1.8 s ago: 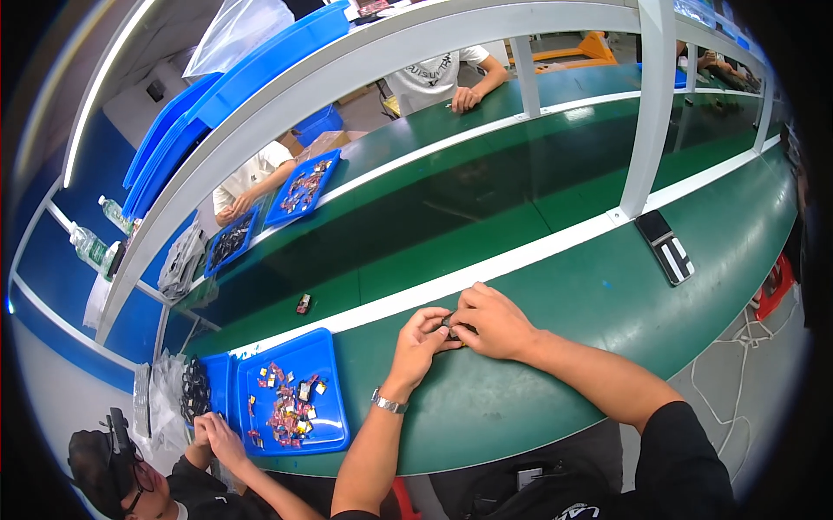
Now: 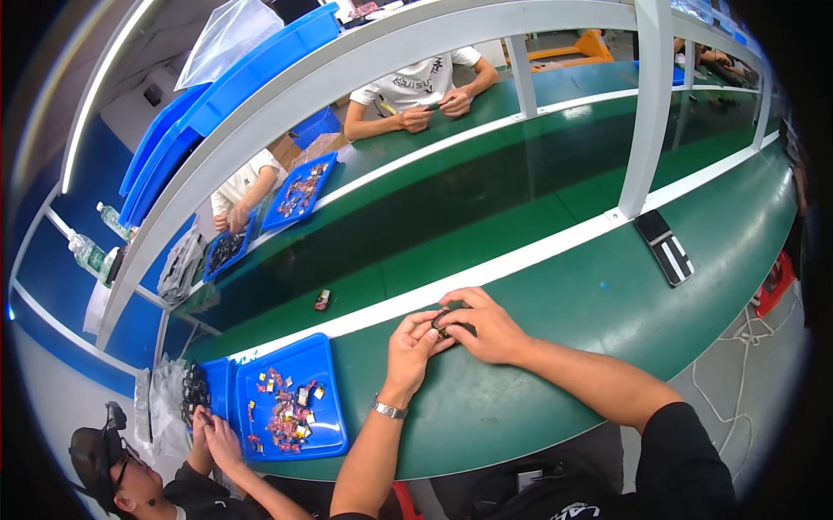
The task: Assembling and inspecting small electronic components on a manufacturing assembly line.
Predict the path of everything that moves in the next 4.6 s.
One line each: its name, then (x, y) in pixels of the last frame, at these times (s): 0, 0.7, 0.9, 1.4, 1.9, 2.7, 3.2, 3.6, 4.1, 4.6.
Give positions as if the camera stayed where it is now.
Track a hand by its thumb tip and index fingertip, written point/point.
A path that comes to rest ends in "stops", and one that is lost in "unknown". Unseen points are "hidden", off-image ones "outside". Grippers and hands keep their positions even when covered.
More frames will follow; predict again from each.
small black casing with red circuit board and battery: (441, 326) (443, 326) (445, 327) (448, 329) (451, 317) (495, 239) stops
small black casing with red circuit board and battery: (323, 299) (323, 299) (323, 299) (323, 299) (323, 299) (323, 299) (312, 350) (417, 401) (427, 385) (419, 377)
left hand: (433, 328)/(433, 314) (437, 330)/(437, 316) (438, 331)/(439, 317) (435, 332)/(435, 317) (435, 323)/(433, 306) (379, 307)/(373, 304) (382, 309)/(378, 305) (444, 315)/(455, 300) (432, 314)/(440, 299) (442, 317)/(446, 302)
right hand: (451, 333)/(445, 322) (450, 331)/(450, 324) (450, 330)/(454, 324) (450, 326)/(450, 316) (460, 301)/(465, 291) (382, 282)/(356, 263) (395, 295)/(380, 269) (455, 318)/(456, 288) (464, 321)/(446, 309) (463, 327)/(464, 321)

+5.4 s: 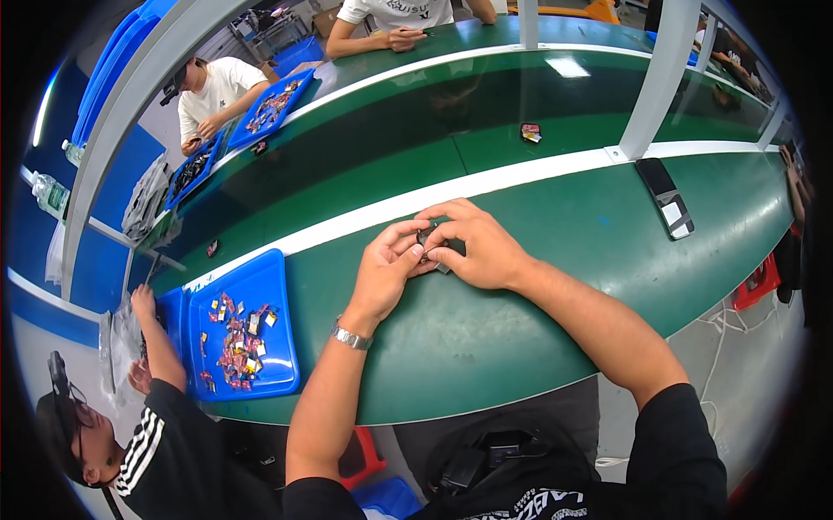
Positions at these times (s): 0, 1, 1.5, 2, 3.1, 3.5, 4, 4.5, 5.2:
right hand: (436, 253)/(433, 249) (432, 248)/(424, 239) (433, 250)/(430, 245) (432, 251)/(428, 246) (432, 251)/(421, 243) (435, 245)/(430, 237) (435, 247)/(429, 238) (435, 244)/(429, 238) (431, 239)/(429, 226)

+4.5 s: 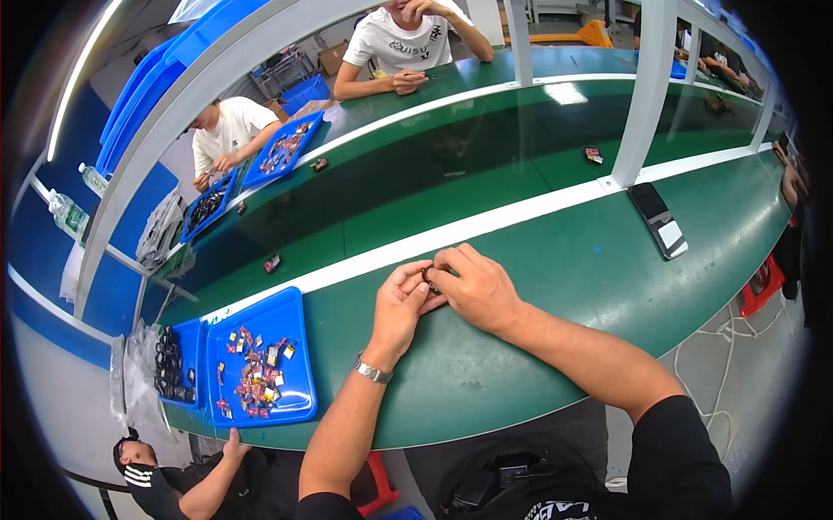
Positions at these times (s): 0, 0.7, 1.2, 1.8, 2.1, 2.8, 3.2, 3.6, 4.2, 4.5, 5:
small black casing with red circuit board and battery: (431, 278) (431, 282) (431, 286) (480, 187) (507, 177) stops
small black casing with red circuit board and battery: (272, 263) (272, 263) (272, 263) (272, 263) (272, 263) (237, 280) (412, 278) (442, 270) (426, 287) (430, 287) (440, 283)
left hand: (427, 282)/(430, 264) (431, 281)/(431, 266) (431, 282)/(431, 267) (437, 275)/(439, 270) (447, 283)/(451, 279) (447, 283)/(451, 279) (434, 267)/(440, 252) (427, 272)/(425, 250) (426, 272)/(435, 257) (428, 274)/(436, 259) (437, 285)/(437, 259)
right hand: (442, 281)/(437, 276) (438, 277)/(436, 265) (440, 279)/(439, 270) (472, 181)/(482, 178) (360, 220)/(353, 203) (343, 224)/(338, 198) (446, 271)/(454, 245) (454, 274)/(455, 265) (446, 275)/(440, 266) (453, 281)/(451, 273) (449, 283)/(448, 279)

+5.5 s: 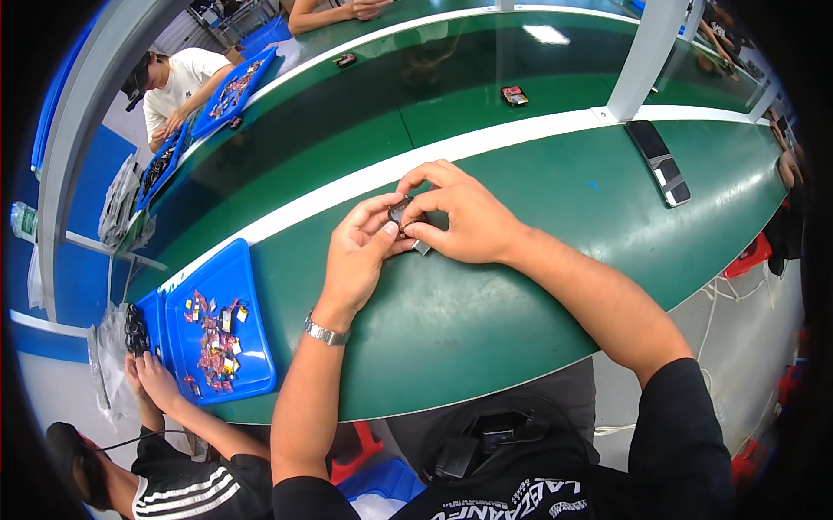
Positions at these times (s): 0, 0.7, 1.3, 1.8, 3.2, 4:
right hand: (418, 229)/(413, 225) (410, 231)/(400, 223) (409, 226)/(400, 223) (410, 222)/(409, 212) (414, 226)/(412, 215) (409, 222)/(408, 206)

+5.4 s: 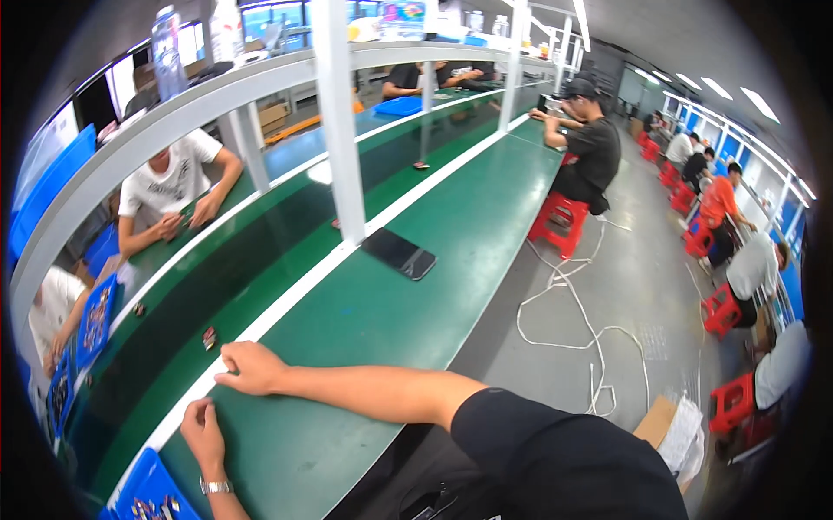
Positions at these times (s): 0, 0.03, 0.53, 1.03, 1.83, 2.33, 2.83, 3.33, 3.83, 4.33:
small black casing with red circuit board and battery: hidden hidden (110, 465) (110, 465) (110, 465) (110, 465) (129, 429) (153, 393) (228, 390) (219, 393)
left hand: (207, 406)/(209, 403) (208, 405)/(210, 402) (218, 416)/(217, 407) (251, 407)/(242, 397) (228, 410)/(224, 403) (104, 455)/(103, 450) (121, 452)/(109, 442) (158, 383)/(149, 379) (239, 388)/(233, 374) (239, 385)/(234, 370)
right hand: (220, 380)/(237, 367) (223, 376)/(239, 365) (227, 470)/(211, 462) (266, 488)/(227, 488) (227, 366)/(227, 360) (236, 386)/(231, 381) (238, 389)/(230, 383) (235, 379)/(231, 372) (247, 384)/(241, 372) (249, 379)/(237, 376)

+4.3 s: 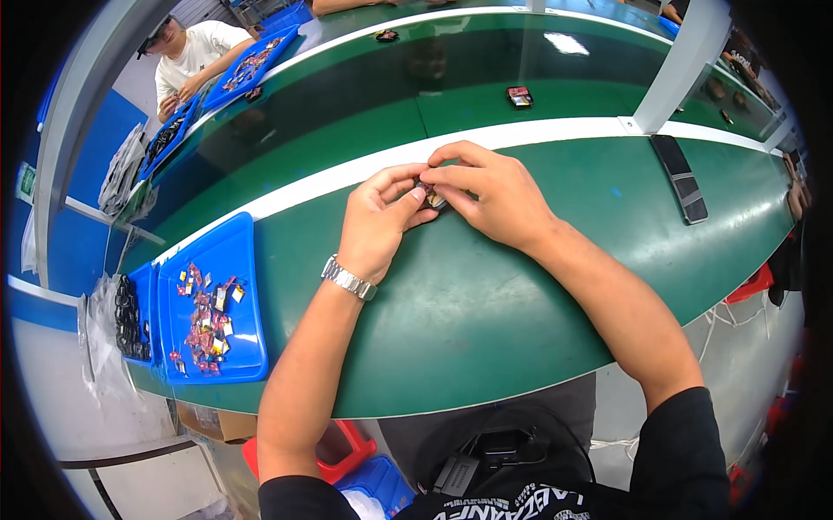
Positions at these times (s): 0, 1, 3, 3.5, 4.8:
small black casing with red circuit board and battery: (431, 194) (435, 192) (438, 197) (437, 203) (449, 189)
left hand: (424, 189)/(424, 168) (422, 190)/(422, 163) (432, 204)/(433, 178) (434, 203)/(435, 189) (418, 201)/(421, 180)
right hand: (443, 190)/(431, 178) (443, 195)/(441, 183) (450, 212)/(448, 209) (450, 209)/(445, 198) (440, 210)/(431, 198)

